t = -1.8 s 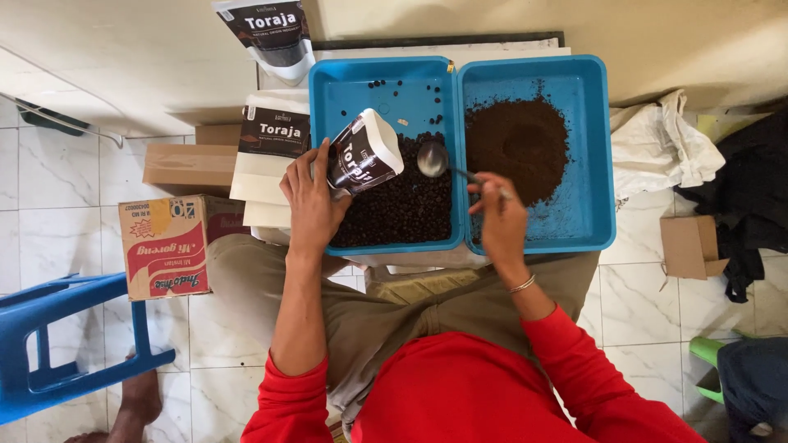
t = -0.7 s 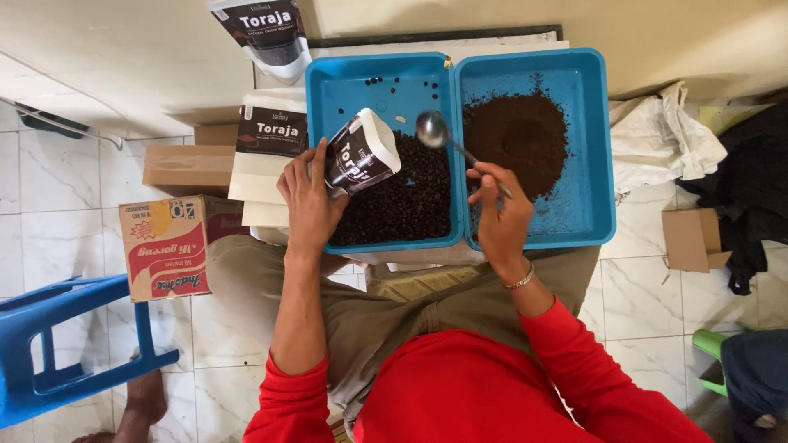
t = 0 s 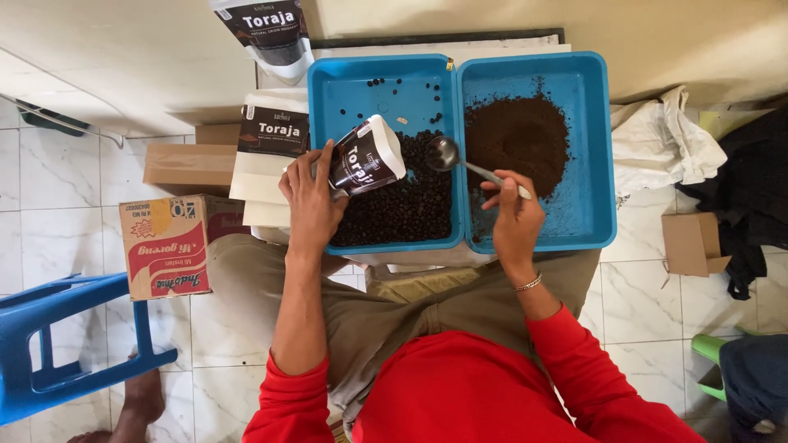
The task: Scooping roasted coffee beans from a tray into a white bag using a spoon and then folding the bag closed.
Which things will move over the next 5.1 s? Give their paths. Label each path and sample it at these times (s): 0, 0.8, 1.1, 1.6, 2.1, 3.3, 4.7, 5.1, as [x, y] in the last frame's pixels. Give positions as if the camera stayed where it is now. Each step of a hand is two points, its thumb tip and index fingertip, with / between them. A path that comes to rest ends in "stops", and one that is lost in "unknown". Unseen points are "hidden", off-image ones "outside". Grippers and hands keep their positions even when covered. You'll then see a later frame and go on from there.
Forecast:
white and brown Toraja coffee pouch: [364, 160] [362, 156] [363, 162] [366, 163] [365, 155] [418, 183] [460, 209] [456, 205]
metal spoon: [474, 169] [440, 192] [456, 183] [454, 158] [450, 185] hidden [425, 182] [425, 182]
left hand: [341, 197]/[330, 143] [344, 197]/[326, 141] [342, 199]/[329, 145] [345, 203]/[334, 148] [355, 195]/[333, 141] [255, 177]/[246, 155] [362, 173]/[368, 175] [358, 173]/[366, 155]
right hand: [512, 180]/[495, 175] [462, 200]/[449, 197] [492, 187]/[475, 185] [491, 186]/[474, 175] [475, 194]/[463, 189] [446, 204]/[450, 206] [492, 231]/[494, 236] [490, 229]/[494, 233]

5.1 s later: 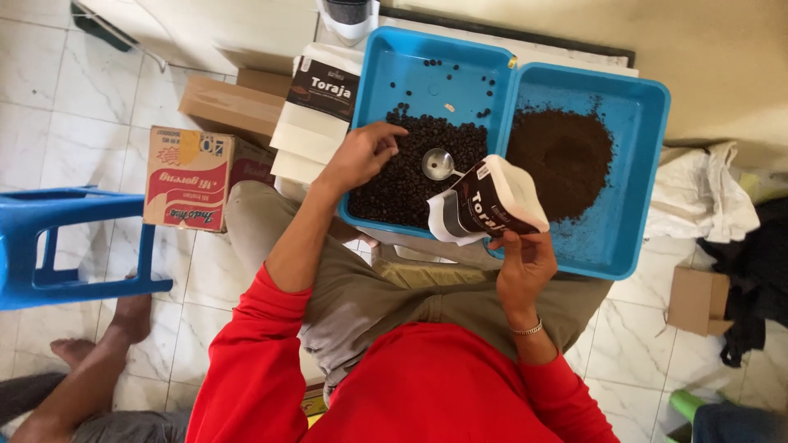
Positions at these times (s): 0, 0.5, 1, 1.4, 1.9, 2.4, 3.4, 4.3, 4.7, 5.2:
white and brown Toraja coffee pouch: [485, 203] [498, 197] [444, 193] [380, 164] [352, 127] [348, 120] [365, 126] [369, 134] [425, 140] [430, 138]
metal spoon: [457, 174] [457, 174] [457, 174] [457, 174] [470, 180] [464, 170] [473, 194] [489, 161] [534, 134] [512, 132]
left hand: [395, 149]/[407, 133] [388, 144]/[392, 118] [410, 229]/[409, 139] [416, 198]/[364, 125] [396, 156]/[326, 101] [394, 149]/[322, 96] [386, 164]/[339, 95] [405, 168]/[343, 112] [437, 177]/[408, 116] [443, 165]/[423, 113]
right hand: [513, 235]/[516, 240] [525, 228]/[525, 235] [463, 224]/[468, 234] [431, 206]/[428, 198] [508, 198]/[515, 188] [489, 177]/[481, 171] [487, 229]/[476, 215] [513, 175]/[500, 167] [592, 136]/[563, 137] [561, 142]/[541, 139]

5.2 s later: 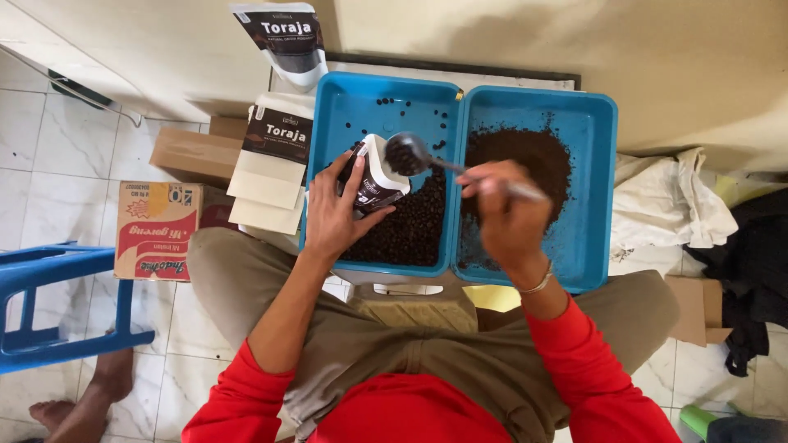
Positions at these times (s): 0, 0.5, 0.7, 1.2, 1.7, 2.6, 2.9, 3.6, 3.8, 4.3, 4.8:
white and brown Toraja coffee pouch: [374, 178] [319, 171] [292, 166] [303, 162] [365, 174] [332, 176] [342, 175] [380, 180] [368, 177] [351, 175] [373, 183]
metal spoon: [452, 167] [453, 157] [436, 171] [429, 175] [480, 152] [438, 174] [437, 179] [437, 176] [461, 163] [431, 186] [484, 156]
left hand: [393, 202]/[361, 155] [363, 200]/[286, 156] [344, 191]/[260, 147] [343, 199]/[272, 146] [382, 200]/[360, 153] [364, 198]/[299, 156] [366, 198]/[311, 153] [387, 205]/[366, 156] [382, 203]/[350, 153] [368, 197]/[326, 150] [381, 203]/[371, 160]
right hand: [485, 180]/[471, 176] [492, 183]/[472, 173] [459, 183]/[448, 177] [452, 180]/[439, 178] [527, 162]/[506, 155] [459, 178]/[449, 176] [462, 174]/[452, 176] [472, 197]/[462, 191] [497, 192]/[483, 181] [451, 180]/[442, 183] [528, 165]/[510, 158]

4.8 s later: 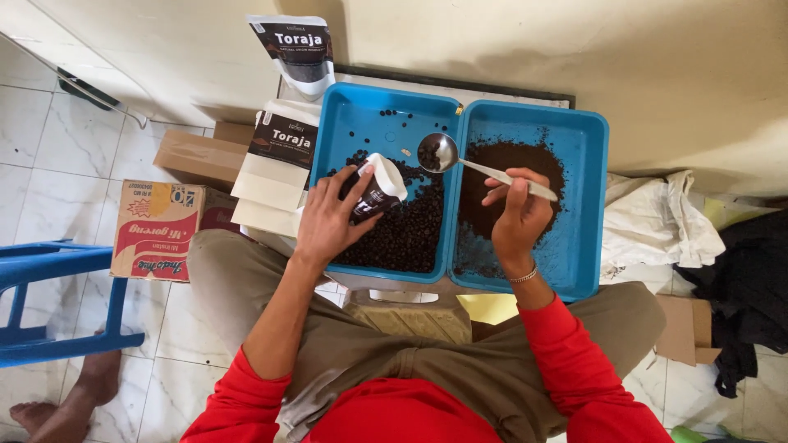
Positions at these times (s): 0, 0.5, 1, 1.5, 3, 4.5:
white and brown Toraja coffee pouch: [373, 191] [364, 186] [352, 185] stops
metal spoon: [480, 169] [465, 171] [453, 166] [441, 186] [424, 199] [424, 198]
left hand: [379, 211]/[372, 168] [378, 208]/[344, 159] [369, 206]/[328, 159] stops
right hand: [521, 179]/[505, 172] [503, 201]/[485, 188] [471, 179]/[460, 169] [474, 177]/[457, 178] [448, 192]/[436, 193] [447, 191]/[437, 191]

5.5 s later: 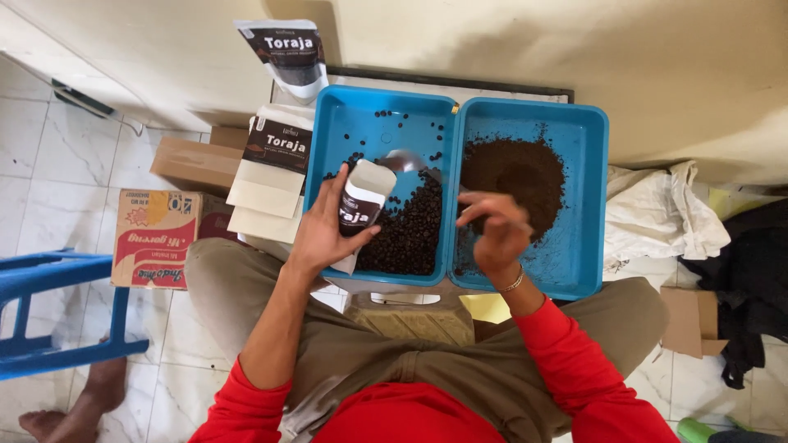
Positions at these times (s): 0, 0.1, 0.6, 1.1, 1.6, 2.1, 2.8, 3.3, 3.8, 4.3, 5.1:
white and brown Toraja coffee pouch: [362, 203] [354, 205] [334, 198] [343, 198] [357, 201] [370, 209] [352, 201] [363, 201] [369, 204] [340, 224] [399, 217]
metal spoon: [441, 180] [459, 167] [423, 175] [435, 191] [445, 182] [462, 169] [431, 192] [466, 174] [439, 194] [439, 189] [435, 200]
left hand: [378, 231]/[343, 165] [373, 227]/[333, 163] [359, 218]/[309, 160] [364, 221]/[324, 162] [371, 225]/[338, 164] [379, 237]/[357, 175] [371, 225]/[330, 161] [376, 225]/[348, 169] [379, 226]/[340, 165] [365, 250]/[319, 202] [375, 244]/[351, 181]
right hand: [492, 218]/[472, 205] [502, 196]/[484, 182] [445, 188]/[434, 177] [469, 182]/[455, 183] [481, 182]/[464, 178] [513, 181]/[493, 172] [454, 189]/[441, 189] [506, 177]/[491, 171] [483, 221]/[467, 207] [472, 181]/[463, 180] [381, 260]/[394, 241]

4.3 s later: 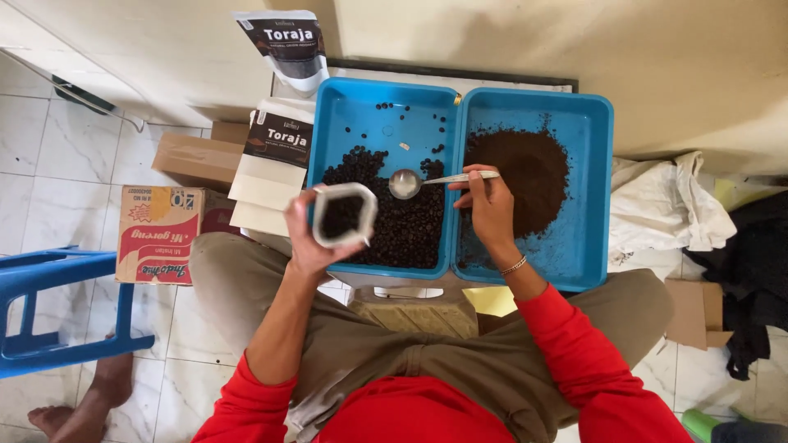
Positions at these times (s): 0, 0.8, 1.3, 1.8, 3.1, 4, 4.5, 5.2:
white and brown Toraja coffee pouch: [343, 217] [403, 208] [374, 228] [368, 257] [380, 262] [386, 286] [398, 282] [407, 290]
metal spoon: [442, 180] [421, 183] stops
left hand: [368, 243]/[321, 194] [379, 235]/[353, 173] [366, 232]/[361, 240] [353, 225]/[351, 260] [363, 230]/[372, 240] [359, 271]/[374, 254] [382, 269]/[388, 268] [372, 261]/[396, 268]
right hand: [476, 171]/[467, 171] [385, 252]/[398, 233] [376, 245]/[388, 218] [361, 240]/[382, 224] [385, 233]/[397, 227] [389, 301]/[388, 270] [395, 278]/[400, 273] [433, 283]/[407, 276]

